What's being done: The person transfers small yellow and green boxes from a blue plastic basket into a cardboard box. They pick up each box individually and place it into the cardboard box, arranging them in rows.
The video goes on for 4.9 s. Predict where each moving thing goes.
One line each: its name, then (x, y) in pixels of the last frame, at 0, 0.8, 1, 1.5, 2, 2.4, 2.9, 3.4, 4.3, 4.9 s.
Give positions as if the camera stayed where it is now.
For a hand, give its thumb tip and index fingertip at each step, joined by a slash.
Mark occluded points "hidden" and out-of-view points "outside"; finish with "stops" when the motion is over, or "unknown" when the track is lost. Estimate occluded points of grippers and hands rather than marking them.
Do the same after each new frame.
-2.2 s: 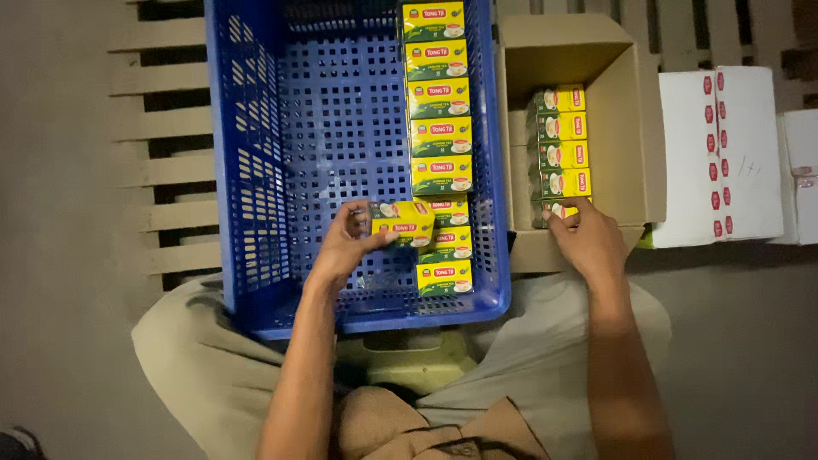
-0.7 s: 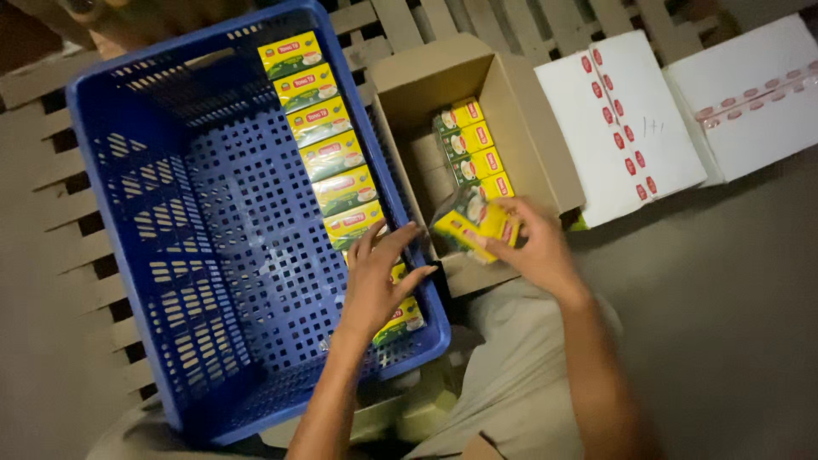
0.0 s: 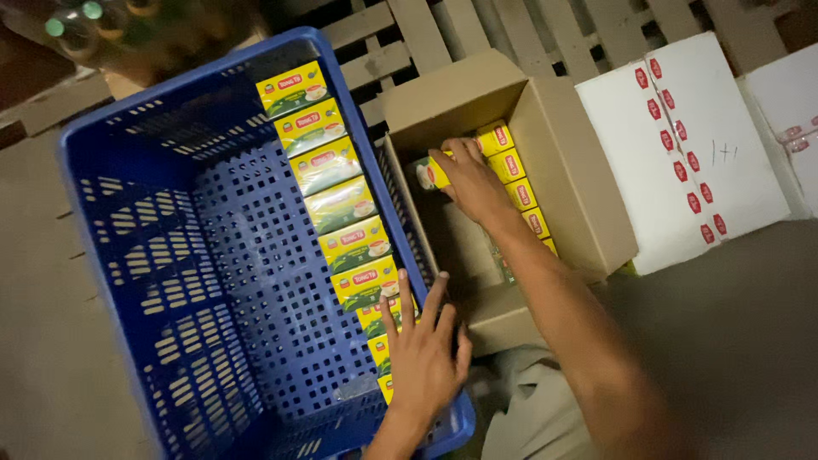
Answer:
yellow and green tea box: (367, 284) (367, 284) (367, 284) (367, 284) (367, 284) (367, 284) (367, 284) (359, 283) (300, 330) (406, 344)
left hand: (463, 336)/(456, 321) (460, 341)/(454, 324) (459, 340)/(453, 324) (459, 337)/(452, 322) (458, 332)/(452, 319) (468, 375)/(460, 331) (347, 299)/(322, 289) (366, 285)/(340, 274) (313, 341)/(271, 313) (402, 346)/(375, 289)
right hand: (451, 190)/(433, 152) (449, 183)/(430, 163) (439, 182)/(425, 166) (437, 185)/(429, 177) (476, 232)/(458, 221) (453, 307)/(446, 281) (437, 277)/(439, 261) (454, 266)/(457, 252) (465, 272)/(465, 255) (420, 366)/(410, 298)

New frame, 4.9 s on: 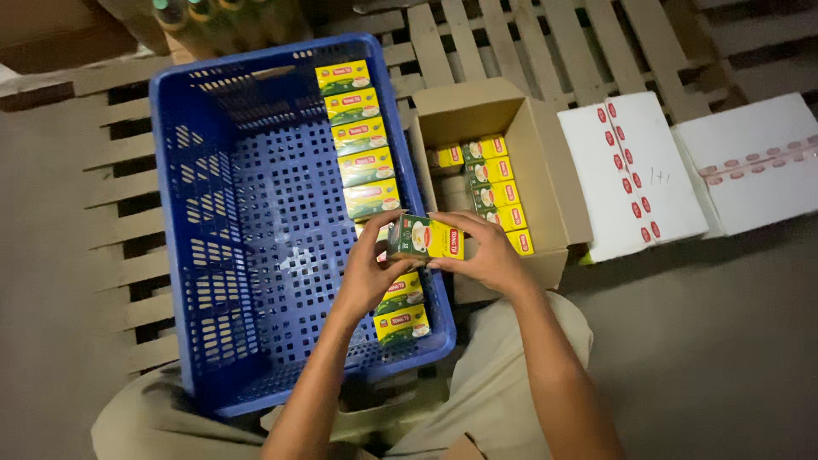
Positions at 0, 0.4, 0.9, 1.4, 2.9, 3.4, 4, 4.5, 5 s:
yellow and green tea box: (427, 239) (458, 216) (490, 207) (452, 179) stops
left hand: (416, 259)/(403, 210) (424, 247)/(405, 198) (470, 270)/(457, 265) (464, 272)/(460, 266) (458, 274)/(461, 264) (461, 276)/(463, 262) (411, 263)/(414, 242) (371, 198)/(346, 206) (370, 201)/(347, 206)
right hand: (432, 266)/(431, 215) (464, 237)/(472, 195) (494, 223)/(494, 192) (456, 198)/(444, 166) (458, 203)/(470, 151) (474, 213)/(475, 199) (458, 228)/(466, 213) (455, 227)/(465, 209) (461, 222)/(469, 203)

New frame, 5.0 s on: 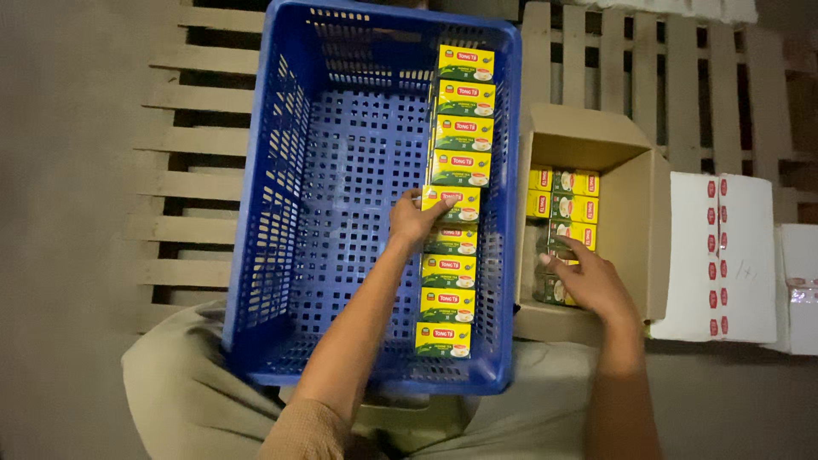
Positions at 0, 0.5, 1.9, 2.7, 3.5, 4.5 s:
yellow and green tea box: (451, 204) (415, 204) (635, 233) (537, 229) stops
left hand: (455, 201)/(423, 196) (424, 212)/(388, 194) (539, 295)/(553, 272) (551, 309)/(540, 305) (551, 306)/(543, 305) (546, 306)/(536, 306)
right hand: (551, 259)/(561, 239) (564, 259)/(575, 242) (612, 248)/(652, 213) (532, 244)/(530, 216) (523, 247)/(538, 238) (575, 256)/(573, 240)

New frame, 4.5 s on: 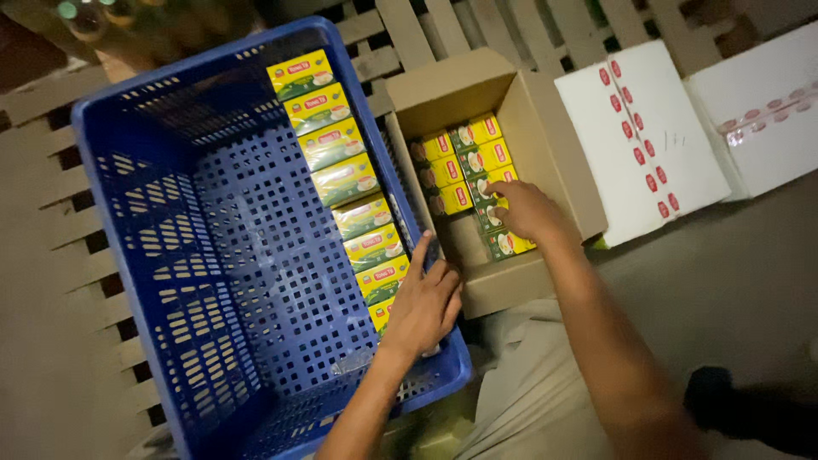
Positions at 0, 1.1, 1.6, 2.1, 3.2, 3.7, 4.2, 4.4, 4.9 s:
yellow and green tea box: (345, 180) (345, 180) (329, 190) (293, 208) (458, 186) (488, 222) (456, 225) stops
left hand: (461, 285)/(456, 288) (323, 179)/(296, 186) (318, 188)/(305, 189) (294, 211)/(267, 212) (433, 205)/(398, 152) (437, 228)/(423, 176) (432, 221)/(422, 186) stops
right hand: (495, 209)/(489, 193) (471, 199)/(487, 211) (484, 195)/(499, 208) (491, 195)/(500, 198) (468, 213)/(470, 164) (499, 239)/(495, 207) (471, 237)/(454, 209) (470, 239)/(454, 207) (465, 240)/(460, 213)

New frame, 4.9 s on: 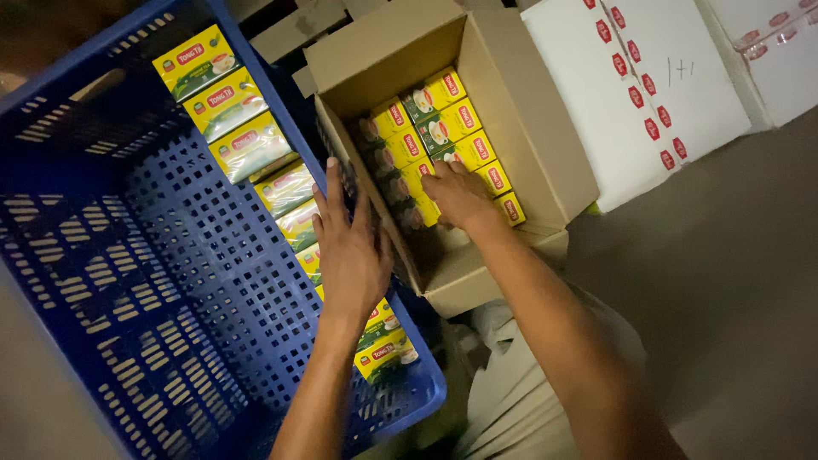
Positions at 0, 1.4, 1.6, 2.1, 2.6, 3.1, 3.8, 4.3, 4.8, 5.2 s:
yellow and green tea box: (251, 147) (251, 147) (251, 147) (251, 147) (251, 147) (242, 160) (166, 212) (354, 213) (408, 219) (456, 227)
left hand: (383, 231)/(368, 189) (389, 227)/(359, 173) (385, 261)/(352, 207) (288, 298)/(277, 272) (209, 161)/(205, 160) (232, 158)/(239, 157) (191, 244)/(131, 206) (354, 240)/(316, 174) (385, 240)/(371, 179) (373, 221)/(365, 198)
right hand: (441, 220)/(430, 192) (450, 168)/(438, 156) (440, 211)/(433, 195) (420, 261)/(424, 238) (414, 227)/(422, 215) (420, 224)/(431, 211) (407, 211)/(411, 190) (401, 234)/(406, 171) (423, 242)/(427, 184) (471, 251)/(474, 200)

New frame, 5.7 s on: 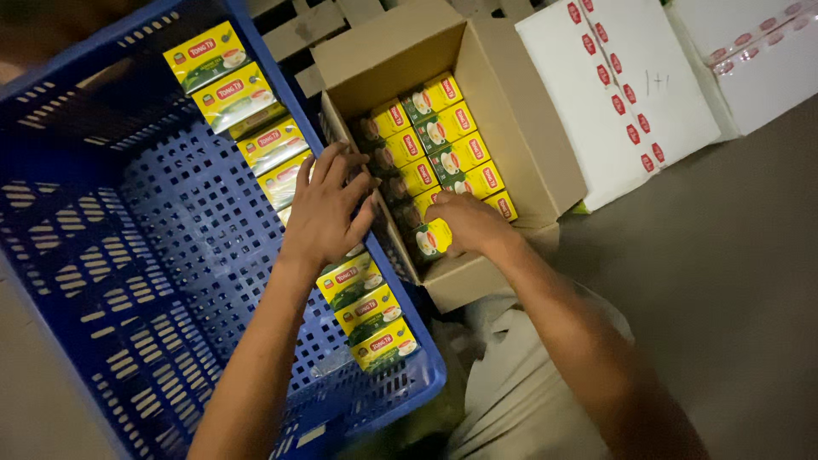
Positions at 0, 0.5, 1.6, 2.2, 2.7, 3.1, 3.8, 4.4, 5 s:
yellow and green tea box: (234, 97) (234, 97) (234, 97) (234, 97) (234, 97) (234, 97) (234, 97) (235, 107) (233, 116)
left hand: (373, 196)/(373, 191) (370, 193)/(373, 188) (370, 192)/(375, 189) (369, 191)/(373, 190) (365, 190)/(373, 189) (388, 217)/(384, 193) (280, 226)/(279, 206) (226, 98)/(235, 113) (226, 110)/(224, 128)
right hand: (454, 253)/(426, 221) (452, 249)/(424, 205) (432, 199)/(425, 172) (431, 208)/(422, 165) (448, 190)/(468, 150) (434, 198)/(435, 174) (392, 233)/(393, 218) (414, 224)/(420, 205) (415, 223)/(421, 203)

